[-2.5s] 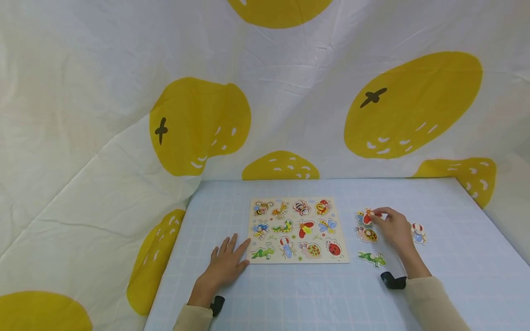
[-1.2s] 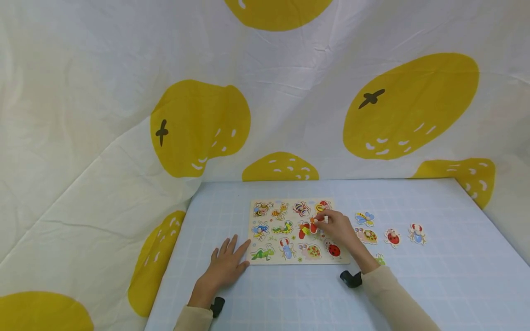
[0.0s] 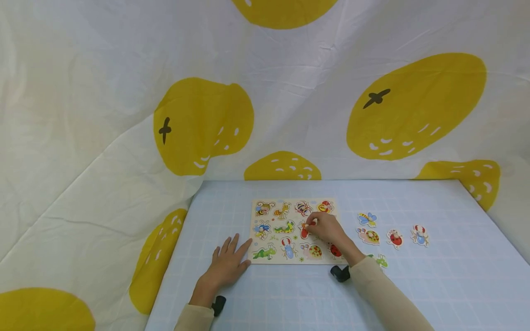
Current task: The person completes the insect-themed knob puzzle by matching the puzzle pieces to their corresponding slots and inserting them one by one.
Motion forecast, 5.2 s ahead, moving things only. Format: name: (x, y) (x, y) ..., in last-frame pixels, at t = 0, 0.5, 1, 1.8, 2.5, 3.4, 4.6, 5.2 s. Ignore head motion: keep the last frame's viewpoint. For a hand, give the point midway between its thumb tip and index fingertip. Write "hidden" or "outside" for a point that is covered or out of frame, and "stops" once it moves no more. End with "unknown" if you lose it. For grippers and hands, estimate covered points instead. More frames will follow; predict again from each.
right hand: (306, 229) (305, 230) (306, 228) (319, 222) (341, 213) (373, 218) stops

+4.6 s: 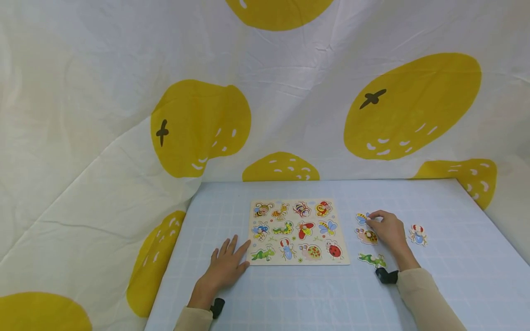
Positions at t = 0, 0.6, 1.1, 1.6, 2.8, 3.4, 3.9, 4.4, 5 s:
blue butterfly puzzle piece: (364, 219) (364, 220) (357, 220) (346, 221) (326, 227) stops
right hand: (371, 221) (371, 222) (364, 221) (352, 223) (330, 227) (330, 229) (330, 230) (330, 230) (335, 224)

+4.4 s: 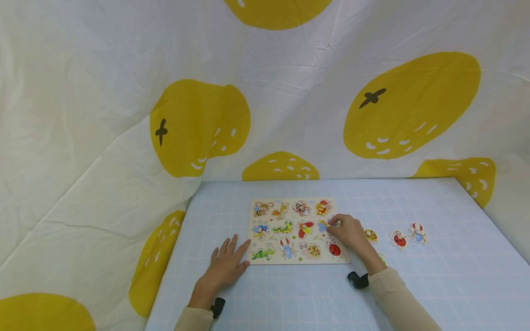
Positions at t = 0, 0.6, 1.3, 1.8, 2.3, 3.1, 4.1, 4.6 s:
green grasshopper puzzle piece: (382, 257) (382, 257) (382, 257) (382, 257) (382, 257) (370, 262) (354, 254) (330, 247)
right hand: (329, 229) (335, 223) (360, 232) (374, 247) (374, 258) (372, 260) (358, 253) (333, 245)

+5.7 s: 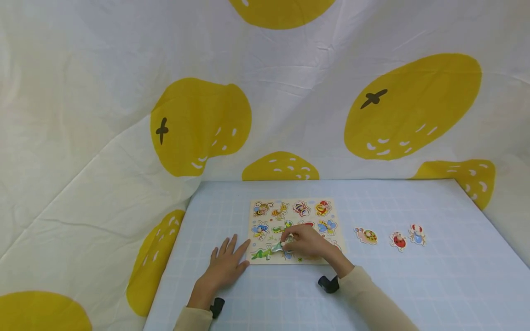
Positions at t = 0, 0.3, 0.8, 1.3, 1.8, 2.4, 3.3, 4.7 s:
green grasshopper puzzle piece: (282, 246) (271, 249) (263, 251) stops
right hand: (281, 248) (271, 251) (261, 253) (259, 256) (260, 257) (262, 254) (300, 238) (409, 226)

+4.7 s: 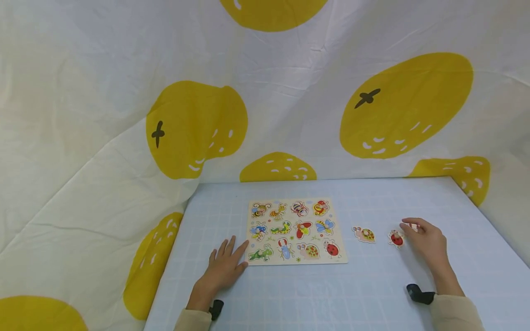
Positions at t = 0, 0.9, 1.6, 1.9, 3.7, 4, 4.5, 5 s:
blue stag beetle puzzle piece with red pincers: hidden (413, 231) (413, 230) (413, 230) (343, 226) (329, 229) (304, 231) (286, 243)
right hand: (406, 224) (422, 231) (421, 232) (421, 233) (346, 226) (331, 229) (304, 236) (287, 246)

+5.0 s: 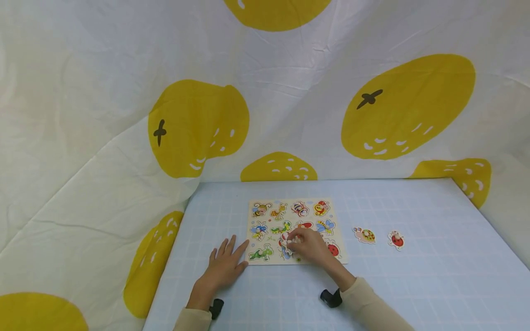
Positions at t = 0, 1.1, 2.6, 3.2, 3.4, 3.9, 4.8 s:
right hand: (287, 245) (282, 252) (325, 229) (366, 232) (368, 233) stops

